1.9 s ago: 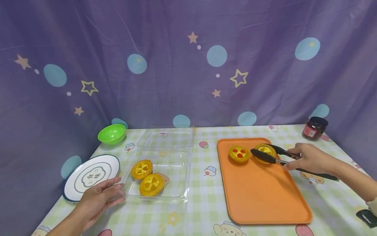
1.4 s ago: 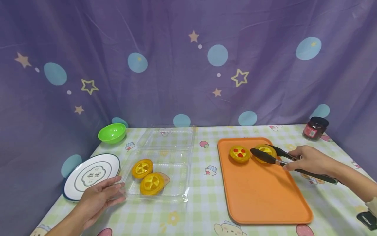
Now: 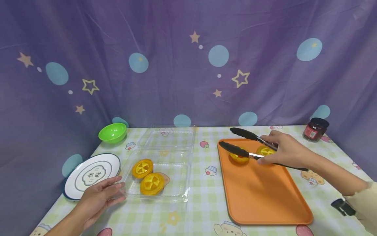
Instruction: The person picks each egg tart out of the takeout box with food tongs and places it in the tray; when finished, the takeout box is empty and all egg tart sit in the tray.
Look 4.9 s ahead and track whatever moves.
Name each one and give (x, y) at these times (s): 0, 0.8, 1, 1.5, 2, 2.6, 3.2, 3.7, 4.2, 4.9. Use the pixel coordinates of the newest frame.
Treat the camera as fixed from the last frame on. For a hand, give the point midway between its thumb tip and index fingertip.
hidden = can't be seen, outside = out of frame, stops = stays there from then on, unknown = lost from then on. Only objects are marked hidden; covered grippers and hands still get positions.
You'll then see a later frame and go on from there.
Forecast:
black-tipped metal food tongs: (260, 149) (217, 158) (210, 161) (200, 170) (194, 175) (187, 177) (185, 179) (186, 179) (191, 169) (204, 163)
yellow egg tart: (153, 184) (153, 184) (153, 184) (153, 184) (153, 184) (153, 184) (152, 183) (152, 183) (158, 170) (168, 160)
right hand: (254, 149) (213, 157) (206, 161) (194, 168) (188, 175) (180, 179) (178, 181) (178, 181) (186, 173) (199, 164)

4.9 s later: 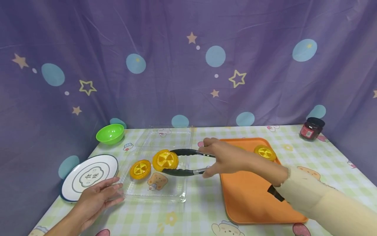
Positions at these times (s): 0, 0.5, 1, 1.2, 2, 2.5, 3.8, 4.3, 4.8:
black-tipped metal food tongs: (201, 163) (214, 163) (243, 163) (250, 166) (281, 183) (282, 181) (222, 168) (197, 164) (177, 163)
yellow egg tart: (166, 161) (178, 159) (205, 157) (212, 159) (243, 176) stops
right hand: (196, 164) (210, 162) (236, 164) (243, 168) (274, 184) (275, 183) (216, 168) (191, 164) (172, 162)

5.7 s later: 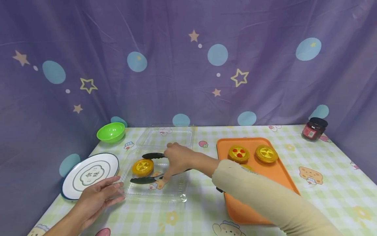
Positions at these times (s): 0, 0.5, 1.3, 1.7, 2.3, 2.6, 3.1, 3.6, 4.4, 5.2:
black-tipped metal food tongs: (166, 167) (163, 167) (165, 167) (164, 167) (173, 162) (181, 159) (201, 158) (232, 158) (284, 166) (309, 185)
yellow egg tart: (143, 167) (142, 166) (141, 167) (140, 165) (147, 159) (154, 155) (173, 153) (202, 149) (252, 152) (276, 171)
right hand: (160, 170) (158, 170) (161, 172) (161, 172) (167, 166) (175, 161) (196, 159) (227, 161) (280, 168) (304, 186)

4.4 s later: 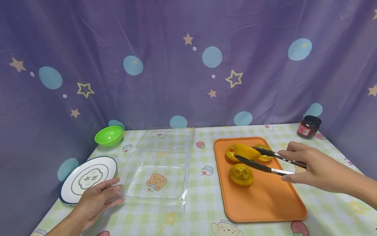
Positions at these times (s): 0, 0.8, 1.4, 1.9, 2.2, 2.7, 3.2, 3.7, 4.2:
black-tipped metal food tongs: (278, 164) (303, 182) (300, 187) (302, 192) (305, 198) (301, 191) (303, 172) (321, 169) (324, 176)
yellow egg tart: (247, 151) (271, 169) (269, 176) (268, 184) (267, 187) stops
right hand: (275, 166) (298, 183) (295, 189) (299, 193) (305, 198) (299, 188) (301, 173) (317, 165) (319, 171)

